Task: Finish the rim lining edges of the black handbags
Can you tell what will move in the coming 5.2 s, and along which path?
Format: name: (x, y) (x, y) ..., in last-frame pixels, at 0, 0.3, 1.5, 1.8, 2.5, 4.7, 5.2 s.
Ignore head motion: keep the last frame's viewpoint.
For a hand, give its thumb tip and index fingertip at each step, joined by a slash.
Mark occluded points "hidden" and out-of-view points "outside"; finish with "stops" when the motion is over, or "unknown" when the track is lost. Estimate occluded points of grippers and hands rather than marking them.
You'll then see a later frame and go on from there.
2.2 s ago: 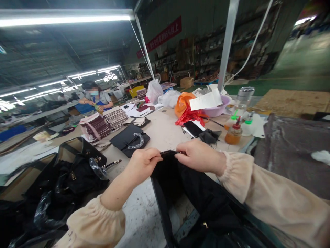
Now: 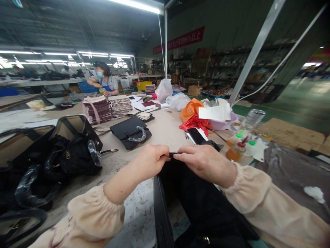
black open-top handbag: (195, 207) (194, 207) (192, 207) (193, 208) (194, 208) (236, 208) (236, 208)
crumpled white tissue: (315, 194) (315, 194) (315, 194) (315, 194) (315, 194) (302, 171) (213, 152)
right hand: (184, 159)/(174, 159) (185, 157)/(174, 154) (184, 159)/(180, 160) (185, 158)/(183, 160) (185, 159)/(186, 159) (300, 175)/(296, 172) (209, 161)/(208, 146)

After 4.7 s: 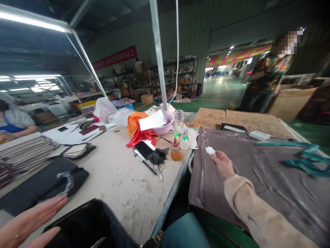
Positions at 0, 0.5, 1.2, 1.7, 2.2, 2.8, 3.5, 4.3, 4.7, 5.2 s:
black open-top handbag: (93, 229) (93, 229) (93, 229) (93, 229) (93, 229) (93, 229) (93, 229) (93, 229) (93, 229) outside
crumpled white tissue: (210, 151) outside outside outside hidden hidden outside (20, 238) (19, 241) outside
right hand: (211, 155)/(209, 152) (105, 213)/(101, 192) outside outside outside unknown

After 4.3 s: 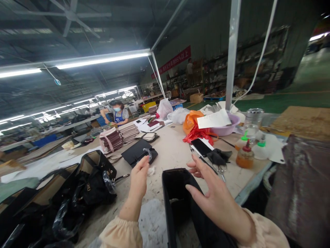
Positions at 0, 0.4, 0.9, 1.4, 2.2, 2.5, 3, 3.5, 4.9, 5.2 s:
black open-top handbag: (188, 214) (188, 214) (195, 223) (193, 222) (192, 222) (192, 222) (191, 225) (189, 223) (187, 220) (186, 221)
crumpled white tissue: (151, 171) (148, 172) (140, 188) stops
left hand: (150, 163)/(149, 157) (146, 154)/(148, 156) (180, 181)/(176, 162) (175, 175)/(180, 171) (175, 174)/(176, 168) (175, 173)/(179, 173) (175, 172)/(179, 173) (173, 171)/(176, 172) (174, 175)/(177, 171) (173, 175)/(174, 172)
right hand: (192, 185)/(193, 156) (192, 185)/(191, 157) (189, 185)/(190, 156) (186, 179)/(179, 153) (182, 174)/(190, 177) (182, 175)/(189, 178) (183, 176)/(188, 178) (179, 174)/(186, 178) stops

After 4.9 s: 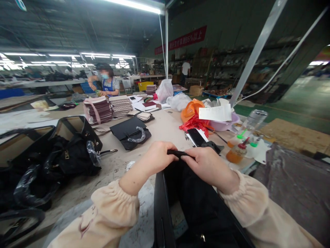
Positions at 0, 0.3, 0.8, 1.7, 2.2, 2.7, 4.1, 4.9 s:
left hand: (176, 157)/(178, 154) (174, 157)/(175, 155) (175, 155)/(176, 155) (173, 159)/(171, 148) (167, 157)/(167, 153) (171, 160)/(172, 161) (170, 157)/(170, 153) (170, 158)/(172, 162)

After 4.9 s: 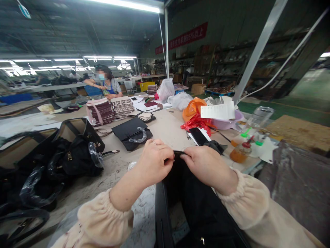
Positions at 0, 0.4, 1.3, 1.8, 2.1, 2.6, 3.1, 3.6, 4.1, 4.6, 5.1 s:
left hand: (170, 159)/(172, 163) (171, 156)/(172, 158) (168, 154)/(169, 158) (165, 153)/(167, 157) (166, 153)/(167, 155) (171, 151)/(173, 149) (174, 154)/(178, 155) (174, 153)/(176, 155) (163, 160)/(163, 153) (168, 155)/(168, 157) (171, 155)/(174, 152)
right hand: (183, 155)/(189, 162) (184, 155)/(189, 162) (180, 157)/(184, 159) (175, 156)/(180, 159) (175, 154)/(180, 159) (176, 154)/(182, 158) (179, 154)/(187, 159) (181, 155)/(189, 161) (179, 154)/(187, 159) stops

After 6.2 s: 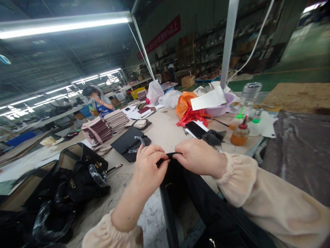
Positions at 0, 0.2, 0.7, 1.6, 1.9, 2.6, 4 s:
black open-top handbag: (199, 205) (198, 205) (198, 205) (199, 206) (198, 206) (198, 206) (178, 210)
left hand: (165, 159)/(168, 160) (165, 159)/(166, 157) (165, 158)/(167, 160) (165, 158)/(167, 160) (164, 158)/(167, 160) (164, 156)/(166, 158) (150, 169)/(152, 158)
right hand: (175, 155)/(181, 157) (175, 155)/(181, 157) (175, 154)/(181, 157) (174, 155)/(180, 158) (175, 155)/(181, 158) (174, 156)/(180, 158) (163, 160)/(170, 160)

